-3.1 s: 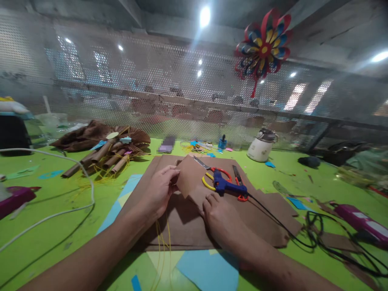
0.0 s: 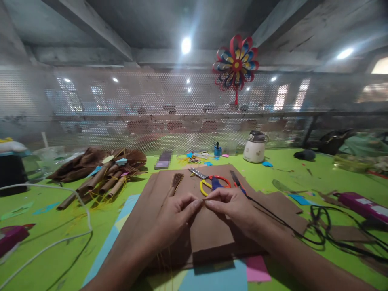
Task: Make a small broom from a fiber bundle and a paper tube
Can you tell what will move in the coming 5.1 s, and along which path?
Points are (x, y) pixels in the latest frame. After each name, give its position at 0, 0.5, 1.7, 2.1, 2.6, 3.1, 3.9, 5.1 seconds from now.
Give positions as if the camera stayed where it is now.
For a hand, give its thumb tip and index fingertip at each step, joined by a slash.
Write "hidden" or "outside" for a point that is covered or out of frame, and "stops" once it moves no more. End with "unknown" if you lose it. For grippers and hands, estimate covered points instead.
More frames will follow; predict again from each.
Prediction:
small brown paper square: (210, 227) (211, 220) (205, 200) (209, 207) (209, 218) (208, 226) (210, 233) (215, 233)
left hand: (204, 203)/(201, 215) (200, 199)/(198, 199) (197, 193)/(197, 199) (200, 200)/(201, 206) (199, 202)/(206, 195) (201, 196)/(203, 207) (206, 207)/(201, 225) (207, 210)/(197, 225)
right hand: (204, 203)/(204, 204) (209, 200)/(208, 196) (213, 190)/(217, 191) (219, 182)/(217, 193) (214, 198)/(213, 193) (213, 204)/(211, 201) (209, 206)/(207, 208) (208, 203)/(212, 212)

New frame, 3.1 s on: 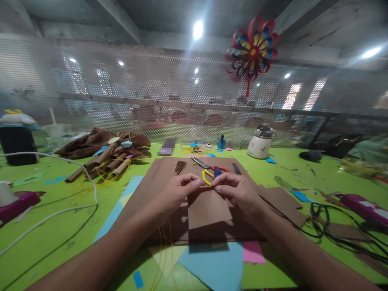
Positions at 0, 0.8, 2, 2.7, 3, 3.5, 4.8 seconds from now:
small brown paper square: (209, 209) (210, 215) (215, 215) (213, 215) (211, 216) (216, 209) (217, 216)
left hand: (204, 180)/(205, 191) (208, 191)/(201, 207) (209, 194)/(198, 207) (209, 193)/(197, 207) (209, 192)/(197, 207) (209, 188)/(215, 208) (215, 201)/(203, 213)
right hand: (215, 189)/(214, 186) (212, 190)/(209, 192) (210, 188)/(213, 196) (214, 178)/(217, 195) (208, 190)/(214, 195) (213, 185)/(218, 189) (209, 195)/(213, 197)

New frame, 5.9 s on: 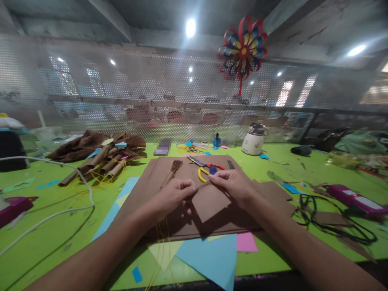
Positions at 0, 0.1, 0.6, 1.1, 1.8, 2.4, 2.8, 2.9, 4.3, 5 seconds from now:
small brown paper square: (210, 201) (212, 199) (200, 214) (200, 222) (199, 217) (200, 224) (200, 224) (200, 223) (200, 218) (200, 220)
left hand: (202, 186)/(195, 197) (201, 182)/(200, 192) (200, 182)/(194, 195) (204, 187)/(194, 202) (206, 187)/(195, 203) (207, 190)/(195, 208) (206, 192)/(193, 207) (206, 191)/(193, 206) (206, 188)/(198, 204) (207, 190)/(194, 204)
right hand: (208, 176)/(217, 187) (208, 175)/(218, 185) (201, 189)/(200, 189) (204, 185)/(208, 193) (217, 168)/(224, 187) (206, 182)/(210, 188) (208, 191)/(208, 199) (208, 191)/(208, 199) (215, 169)/(220, 182) (208, 179)/(213, 186)

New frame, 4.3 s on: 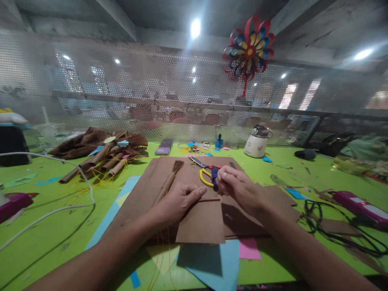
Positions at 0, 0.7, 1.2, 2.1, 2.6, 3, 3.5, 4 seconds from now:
small brown paper square: (202, 221) (202, 223) (198, 205) (216, 209) (207, 200) (210, 221) (209, 229) (210, 231)
left hand: (209, 190)/(200, 207) (210, 192)/(195, 207) (201, 179)/(198, 195) (205, 195)/(206, 197) (200, 184)/(202, 190) (205, 198)/(201, 204) (199, 212)/(200, 217) (200, 212)/(200, 216)
right hand: (219, 171)/(224, 184) (211, 181)/(216, 189) (216, 175)/(216, 178) (215, 193)/(207, 184) (215, 188)/(216, 188) (207, 203)/(208, 205) (210, 214)/(210, 218) (213, 214)/(211, 217)

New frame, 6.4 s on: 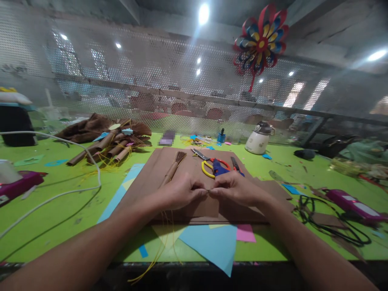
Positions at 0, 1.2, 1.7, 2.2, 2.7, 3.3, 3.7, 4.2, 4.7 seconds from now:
small brown paper square: (203, 207) (203, 202) (212, 202) (205, 209) (199, 211) (199, 213) (200, 213) (199, 213) (196, 209)
left hand: (206, 192)/(200, 201) (200, 190)/(190, 197) (204, 188)/(201, 195) (206, 182)/(206, 190) (199, 197)/(194, 201) (197, 201)/(197, 201) (194, 200)/(193, 202) (190, 197)/(187, 205) (201, 187)/(191, 200)
right hand: (211, 193)/(216, 199) (212, 191)/(222, 199) (219, 190)/(209, 182) (211, 196)/(213, 198) (208, 199)/(205, 202) (205, 200)/(204, 204) (208, 201)/(208, 206) (210, 204)/(213, 208) (212, 195)/(209, 199)

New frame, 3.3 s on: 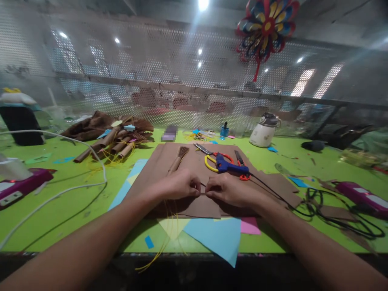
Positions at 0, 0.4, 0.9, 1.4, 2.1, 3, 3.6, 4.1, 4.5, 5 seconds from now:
small brown paper square: (202, 206) (203, 206) (203, 205) (199, 202) (203, 200) (203, 201) (204, 200) (206, 197) (211, 197) (208, 205)
left hand: (200, 194)/(200, 195) (197, 194)/(197, 195) (193, 191)/(190, 198) (204, 180)/(194, 193) (205, 182)/(193, 191) (205, 188)/(198, 196) (204, 189)/(196, 193) (200, 182)/(190, 189) (210, 193)/(208, 204) (209, 189)/(206, 193)
right hand: (209, 194)/(207, 197) (211, 194)/(212, 199) (213, 197)/(216, 200) (215, 189)/(212, 192) (209, 183)/(209, 185) (211, 188)/(209, 192) (213, 190)/(215, 195) (216, 180)/(213, 185) (218, 189)/(213, 188) (210, 190)/(217, 200)

